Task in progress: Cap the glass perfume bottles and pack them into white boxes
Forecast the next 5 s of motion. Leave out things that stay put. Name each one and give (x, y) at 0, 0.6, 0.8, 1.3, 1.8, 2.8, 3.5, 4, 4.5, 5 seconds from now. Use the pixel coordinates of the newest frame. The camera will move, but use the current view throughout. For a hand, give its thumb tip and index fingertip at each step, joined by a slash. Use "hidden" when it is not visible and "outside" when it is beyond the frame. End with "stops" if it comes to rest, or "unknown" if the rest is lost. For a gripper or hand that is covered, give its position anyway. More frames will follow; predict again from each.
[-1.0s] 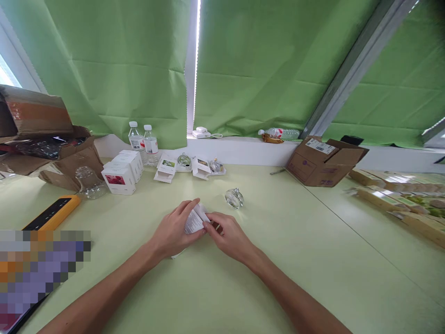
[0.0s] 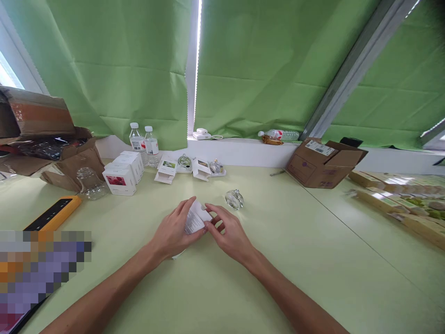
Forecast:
white perfume box with printed text: (194, 220) (190, 222) (187, 221) (156, 212) (160, 214) stops
round glass perfume bottle: (234, 199) (234, 199) (234, 199) (235, 200) (233, 201) (203, 217) (200, 219) stops
small metal collar ring: hidden hidden hidden hidden hidden (239, 195) (234, 204) (231, 210) (230, 214) hidden
left hand: (204, 227)/(197, 199) (203, 232)/(197, 210) (196, 226)/(193, 208) (173, 214)/(186, 202) (197, 225)/(202, 216) (201, 229)/(201, 205) (204, 225)/(202, 206) (199, 227)/(202, 206) stops
right hand: (208, 223)/(204, 207) (210, 222)/(204, 216) (220, 212)/(214, 205) (238, 204)/(240, 194) (235, 204)/(234, 197) (224, 209)/(219, 201) (236, 204)/(227, 198) (227, 209)/(220, 204) (225, 214)/(222, 213) (226, 215)/(222, 216)

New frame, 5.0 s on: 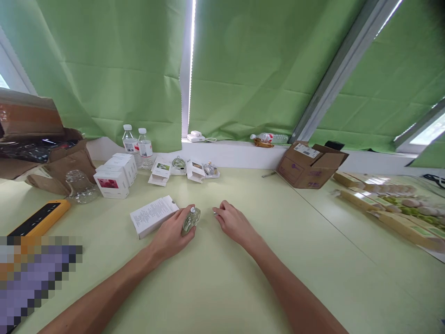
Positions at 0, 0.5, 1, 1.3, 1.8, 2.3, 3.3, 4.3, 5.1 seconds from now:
small silver spray cap: (215, 212) (213, 213) (214, 213) (213, 214) (213, 214) (214, 215) hidden (207, 212) (202, 214)
left hand: (192, 227)/(195, 207) (193, 227)/(195, 207) (192, 227)/(194, 206) (191, 227)/(193, 207) (192, 227)/(194, 207) (192, 227)/(194, 207) (192, 227)/(194, 207) (193, 229)/(196, 212) (196, 232)/(200, 217)
right hand: (219, 216)/(215, 217) (217, 217)/(211, 214) (217, 214)/(212, 210) (221, 210)/(218, 204) (225, 213)/(218, 209) (213, 216)/(209, 205) (214, 217)/(211, 218) (209, 215)/(205, 212) (207, 216)/(201, 210)

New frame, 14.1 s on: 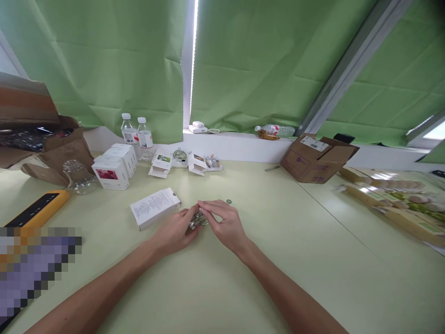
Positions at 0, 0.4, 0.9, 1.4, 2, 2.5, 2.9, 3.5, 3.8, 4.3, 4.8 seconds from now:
right hand: (206, 211)/(196, 203) (204, 210)/(198, 209) (206, 210)/(198, 209) (203, 207)/(204, 215) stops

